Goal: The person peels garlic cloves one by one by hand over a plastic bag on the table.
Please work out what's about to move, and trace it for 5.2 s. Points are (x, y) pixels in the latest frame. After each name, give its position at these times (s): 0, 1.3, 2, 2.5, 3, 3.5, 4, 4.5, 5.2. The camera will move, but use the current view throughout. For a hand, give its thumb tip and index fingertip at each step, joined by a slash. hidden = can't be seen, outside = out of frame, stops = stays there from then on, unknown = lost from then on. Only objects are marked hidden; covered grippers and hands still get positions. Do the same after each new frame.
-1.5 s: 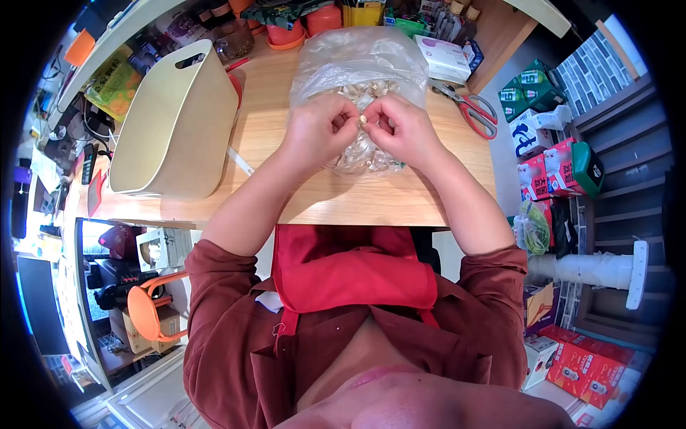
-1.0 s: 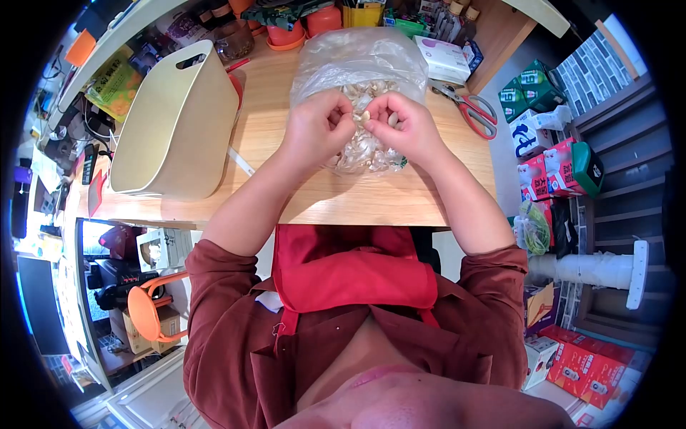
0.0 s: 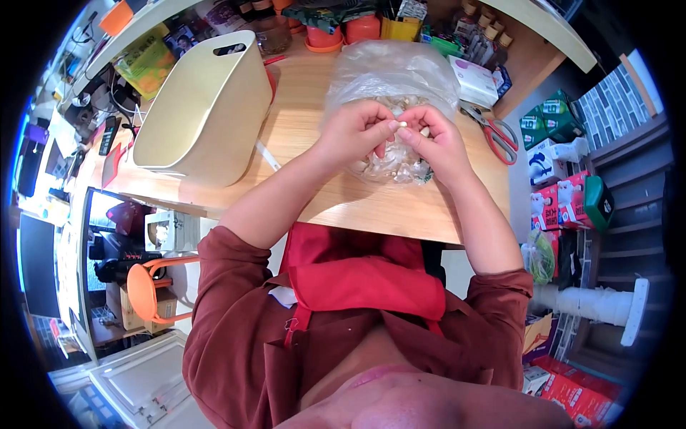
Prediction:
small garlic clove: (403, 124) (403, 130) (399, 123) (410, 119) (404, 127) (404, 134) (402, 135) (401, 134) (386, 104)
peeled garlic clove: (426, 131) (429, 151) hidden hidden hidden hidden hidden (422, 151) (397, 116)
left hand: (397, 123)/(395, 129) (396, 129)/(397, 136) (393, 131)/(391, 131) (386, 125)/(384, 121) (396, 129)/(395, 123) (394, 136)/(394, 127) (388, 127)/(390, 126) (385, 122)/(383, 121) (372, 139)/(373, 134)
right hand: (399, 132)/(400, 121) (415, 126)/(410, 125) (405, 124)/(398, 119) (420, 113)/(414, 120) (412, 117)/(408, 129) (408, 121)/(407, 135) (407, 123)/(403, 134) (408, 128)/(398, 131) (388, 93)/(380, 95)

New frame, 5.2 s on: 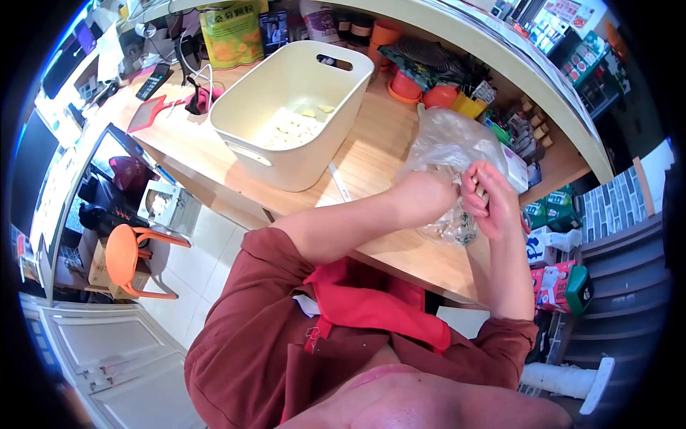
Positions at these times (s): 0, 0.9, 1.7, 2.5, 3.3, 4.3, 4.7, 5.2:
garlic bulb with stem: hidden hidden (454, 193) (464, 195) (453, 201) (464, 210) (467, 201) (462, 203)
left hand: (441, 199)/(441, 195) (431, 221)/(454, 200) (460, 205)/(462, 197) (465, 182)/(469, 186) (461, 190)/(450, 182) (465, 200)/(455, 192) (463, 198)/(458, 191) (459, 188)/(458, 179)
right hand: (480, 172)/(473, 171) (300, 118)/(289, 100) (499, 389)/(486, 371) (473, 205)/(476, 192) (458, 203)/(456, 194) (473, 196)/(459, 197) (467, 202)/(456, 206) (467, 197)/(458, 197)

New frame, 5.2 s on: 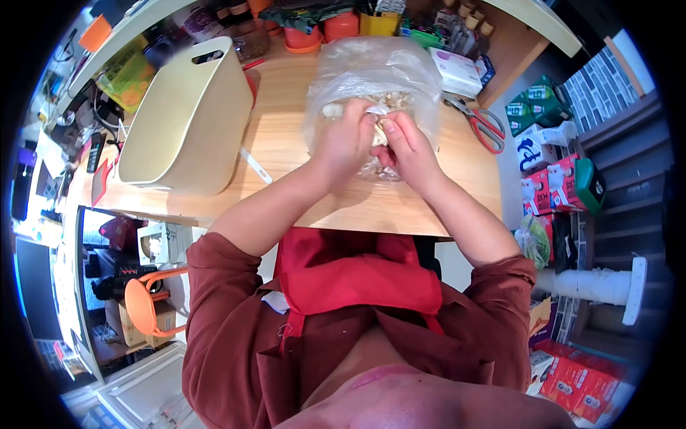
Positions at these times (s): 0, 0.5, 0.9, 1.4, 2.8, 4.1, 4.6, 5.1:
garlic bulb with stem: (378, 133) (377, 135) (368, 172) stops
plump garlic clove: hidden (398, 120) (396, 122) (387, 130) (375, 137) (385, 125) (387, 127) (383, 140)
left hand: (370, 118)/(368, 108) (367, 125)/(371, 114) (373, 152)/(374, 152) (379, 132)/(384, 112) (361, 126)/(374, 120) (380, 128)/(378, 124) (381, 130)/(379, 124) (376, 138)/(376, 137)
right hand: (385, 123)/(378, 127) (407, 112)/(388, 116) (403, 114)/(385, 114) (394, 122)/(387, 121) (387, 133)/(384, 123) (395, 128)/(387, 117) (391, 131)/(389, 119) (391, 140)/(386, 133)

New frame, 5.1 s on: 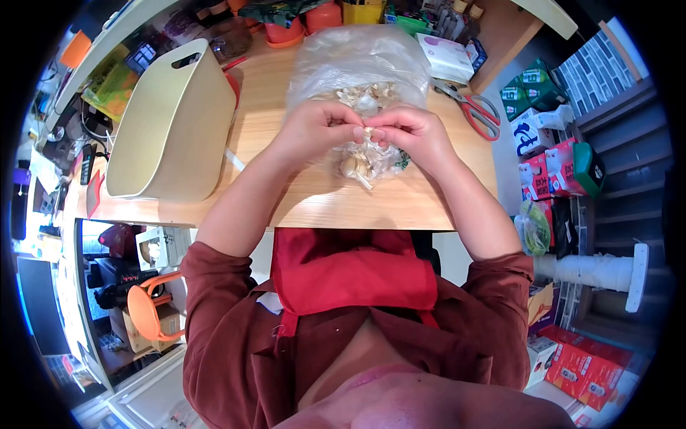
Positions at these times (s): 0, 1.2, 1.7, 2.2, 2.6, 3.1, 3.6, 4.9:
plump garlic clove: (369, 133) (368, 125) (370, 124) (371, 126) (368, 126) (383, 108) (371, 120) (369, 127)
left hand: (361, 132)/(361, 131) (362, 122)/(365, 125) (367, 123)/(368, 124) (365, 125)/(366, 124) (363, 127)/(362, 127) (346, 118)/(351, 110) (357, 119)/(358, 113) (359, 125)/(357, 121)
right hand: (378, 133)/(372, 126) (373, 128)/(367, 118) (371, 133)/(369, 119) (372, 135)/(369, 119) (370, 136)/(368, 124) (386, 112)/(376, 102) (373, 124)/(373, 117) (373, 131)/(373, 124)

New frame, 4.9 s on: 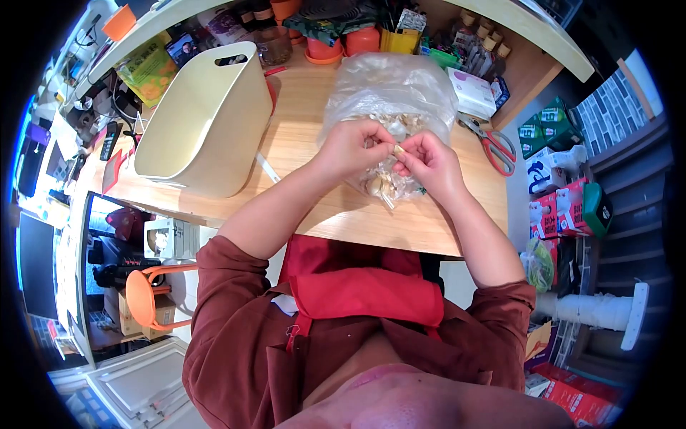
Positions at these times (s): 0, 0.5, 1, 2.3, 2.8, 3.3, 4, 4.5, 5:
left hand: (389, 148)/(388, 144) (383, 146)/(382, 141) (379, 140)/(381, 134) (387, 149)/(397, 132) (391, 160)/(405, 141) (390, 161)/(405, 141) (388, 161)/(401, 145) (389, 158)/(405, 143) (387, 162)/(399, 146)

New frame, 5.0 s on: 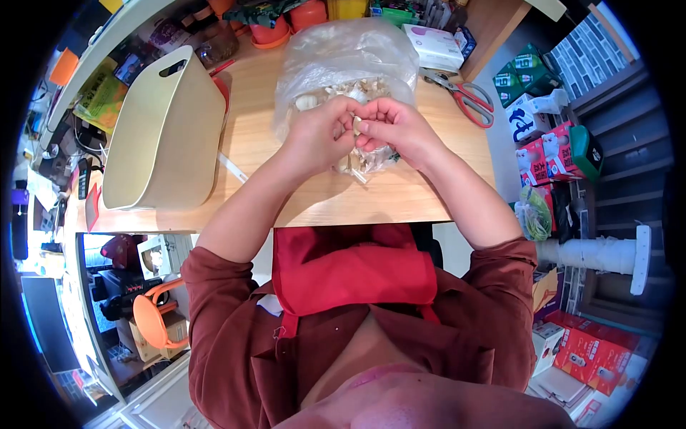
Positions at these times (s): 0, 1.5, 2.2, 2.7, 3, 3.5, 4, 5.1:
left hand: (349, 135)/(359, 115) (347, 116)/(346, 110) (356, 128)/(353, 124) (353, 129)/(350, 127) (354, 128)/(353, 126) (353, 129)/(350, 128) (351, 133)/(348, 131) (354, 120)/(347, 123)

